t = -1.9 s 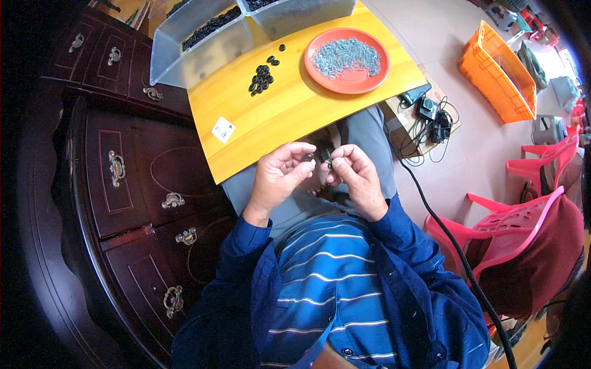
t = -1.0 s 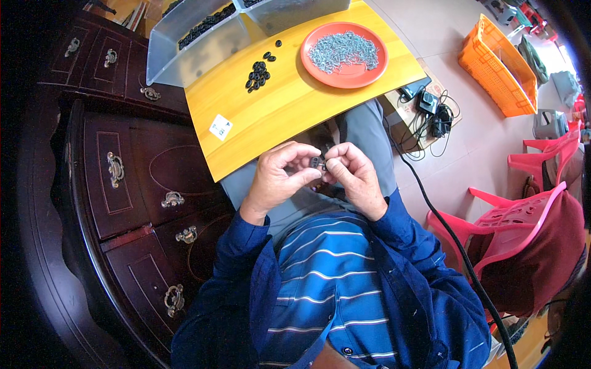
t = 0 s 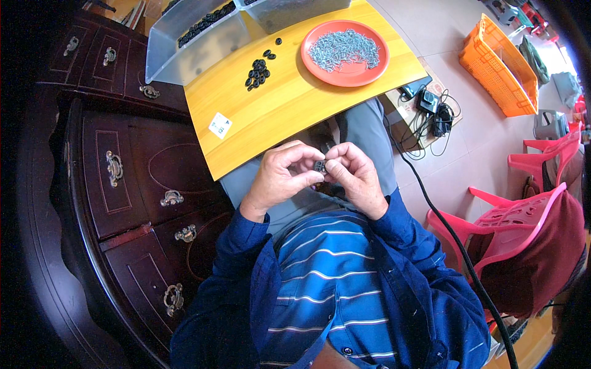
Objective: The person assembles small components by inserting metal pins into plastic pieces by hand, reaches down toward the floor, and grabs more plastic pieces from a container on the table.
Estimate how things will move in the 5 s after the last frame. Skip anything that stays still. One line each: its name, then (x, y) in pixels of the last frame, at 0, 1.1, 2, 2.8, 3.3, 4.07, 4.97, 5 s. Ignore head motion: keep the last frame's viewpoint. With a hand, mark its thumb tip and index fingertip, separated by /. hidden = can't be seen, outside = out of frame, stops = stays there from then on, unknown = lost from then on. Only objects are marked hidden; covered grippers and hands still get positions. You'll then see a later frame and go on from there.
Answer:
black oval plastic shell: (319, 166) (321, 161) (323, 159) (322, 159) (321, 159) (318, 158) (272, 150) (272, 150)
left hand: (321, 178)/(320, 160) (327, 177)/(327, 159) (326, 165)/(324, 150) (323, 164)/(324, 151) (323, 161)/(324, 152) (321, 161)/(321, 152) (265, 149)/(270, 147) (256, 148)/(261, 148)
right hand: (330, 162)/(328, 159) (327, 160)/(327, 154) (336, 152)/(333, 149) (333, 155)/(326, 159) (332, 155)/(324, 161) (330, 153)/(322, 161) (320, 156)/(315, 161) (319, 157)/(314, 161)

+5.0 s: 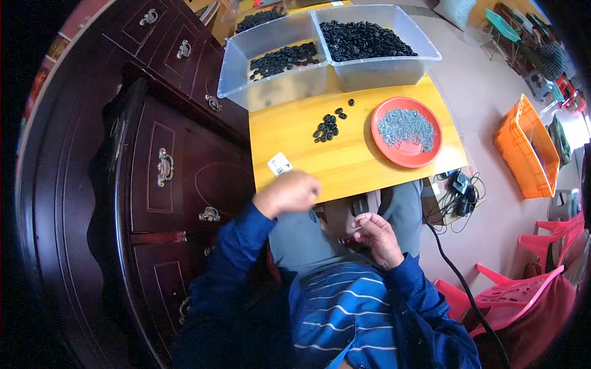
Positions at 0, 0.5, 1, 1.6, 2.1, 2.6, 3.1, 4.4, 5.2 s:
left hand: (311, 196)/(314, 197) (367, 143)/(369, 137) (398, 144)/(395, 142) (399, 145)/(395, 142) (390, 193)/(388, 190) (363, 206)/(362, 202) (316, 189)/(316, 190) (308, 194)/(309, 192) (295, 197)/(296, 194)
right hand: (364, 219)/(359, 221) (365, 216)/(361, 218) (377, 214)/(373, 214) (379, 215)/(375, 215) (393, 196)/(382, 196) (371, 200)/(361, 206) (331, 177)/(329, 186) (404, 139)/(407, 132) (328, 153)/(331, 153)

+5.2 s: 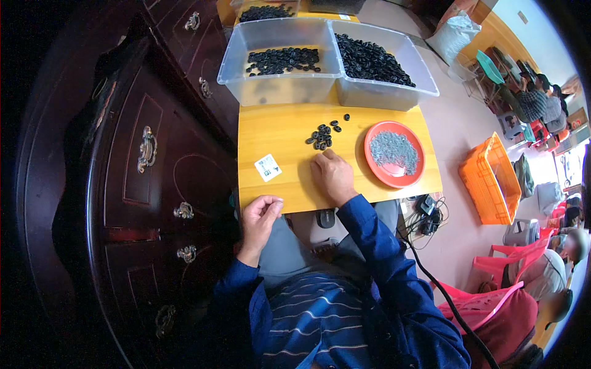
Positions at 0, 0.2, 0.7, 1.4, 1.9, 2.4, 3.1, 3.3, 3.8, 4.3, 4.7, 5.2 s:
small black plastic insert: hidden hidden (327, 177) (327, 177) (327, 177) (327, 177) (327, 177) (327, 177) (328, 170) (334, 188) (339, 205) (347, 228)
small silver metal pin: hidden hidden hidden hidden (324, 217) (321, 215) (319, 215) (309, 214) (298, 215) (308, 216) (324, 221) (339, 225)
left hand: (280, 204)/(281, 202) (287, 205)/(287, 202) (315, 216)/(317, 213) (322, 217)/(321, 216) (320, 217)/(318, 218) (318, 217)/(317, 220) (313, 218)/(314, 214) (304, 214)/(305, 214) (294, 216)/(295, 217) (303, 216)/(305, 216) (319, 220)/(321, 221) (333, 224)/(334, 222)
right hand: (316, 164)/(318, 164) (327, 179)/(329, 178) (325, 213)/(321, 219) (330, 216)/(326, 219) (329, 223)/(331, 222) (328, 222)/(329, 222) (323, 217)/(321, 221) (325, 194)/(328, 195) (325, 175)/(332, 173) (333, 196)/(332, 198) (342, 225)/(337, 222) (353, 227)/(348, 226)

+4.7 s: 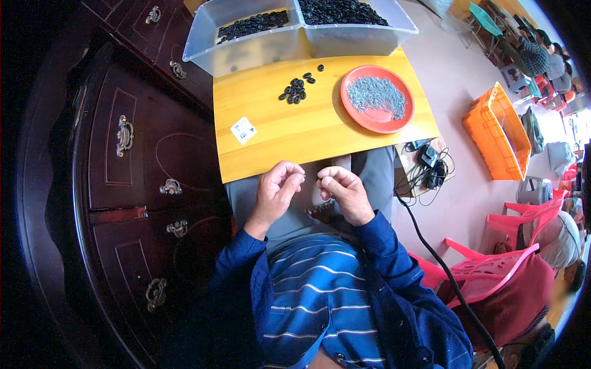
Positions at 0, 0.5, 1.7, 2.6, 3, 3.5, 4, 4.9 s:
small black plastic insert: (320, 157) (328, 180) (322, 183) (343, 175) (343, 176) (341, 176) (350, 165) (351, 166)
black oval plastic shell: hidden hidden hidden (295, 100) (300, 106) (313, 137) (327, 176) (347, 204)
small silver metal pin: (305, 175) (319, 177) (319, 182) (340, 172) (340, 173) (338, 174) (348, 162) (350, 163)
left hand: (299, 175)/(301, 176) (312, 177)/(313, 176) (314, 183)/(314, 182) (296, 115)/(295, 100) (306, 118)/(301, 107) (298, 120)/(297, 116) (323, 169)/(332, 167) (349, 209)/(348, 208)
right hand: (326, 179)/(321, 176) (335, 178)/(330, 178) (323, 187)/(325, 181) (348, 178)/(349, 172) (348, 178)/(349, 172) (346, 178)/(346, 172) (354, 170)/(354, 164) (355, 172)/(354, 166)

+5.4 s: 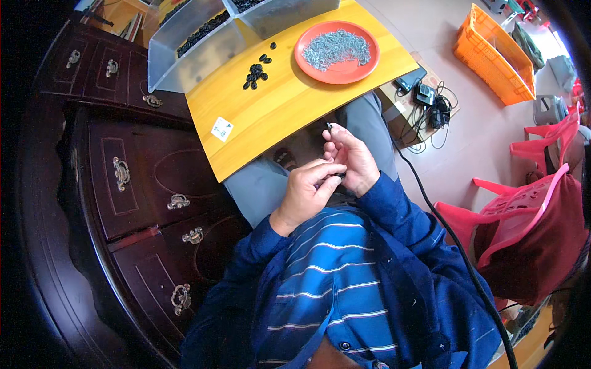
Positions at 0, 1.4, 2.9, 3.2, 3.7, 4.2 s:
small black plastic insert: (329, 127) (320, 152) (319, 158) (321, 159) (322, 155) (321, 154)
black oval plastic shell: (338, 174) (309, 153) (315, 158) (317, 159) (319, 156) (318, 154)
small silver metal pin: (327, 124) (316, 152) hidden hidden hidden hidden
left hand: (337, 178)/(343, 168) (311, 163)/(307, 144) (316, 164)/(318, 149) (320, 171)/(323, 150) (324, 162)/(321, 145) (322, 161)/(323, 147)
right hand: (336, 130)/(334, 126) (326, 152)/(325, 146) (324, 157)/(319, 156) (325, 156)/(320, 163) (327, 150)/(323, 154) (328, 152)/(322, 156)

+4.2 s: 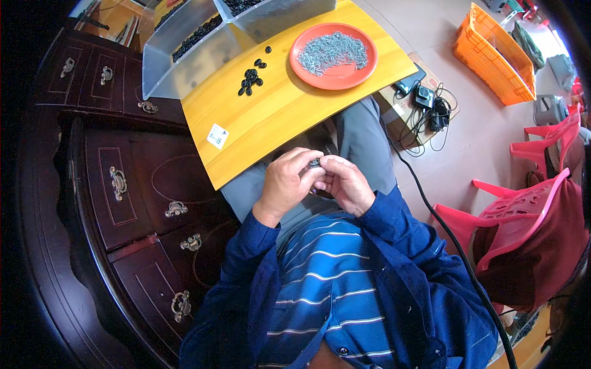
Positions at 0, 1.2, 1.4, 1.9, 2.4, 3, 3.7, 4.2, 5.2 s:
left hand: (319, 169)/(319, 155) (317, 162)/(317, 149) (316, 160)/(317, 149) (313, 158)/(312, 149) (273, 138)/(274, 132) (238, 72)/(238, 68) (257, 83)/(255, 84) (300, 133)/(304, 129) (343, 95)/(336, 83)
right hand: (325, 159)/(319, 164) (324, 153)/(321, 156) (325, 152)/(321, 155) (320, 154)/(317, 157) (294, 142)/(289, 148) (278, 125)/(274, 125) (279, 115)/(276, 113) (312, 133)/(316, 135) (340, 139)/(335, 136)

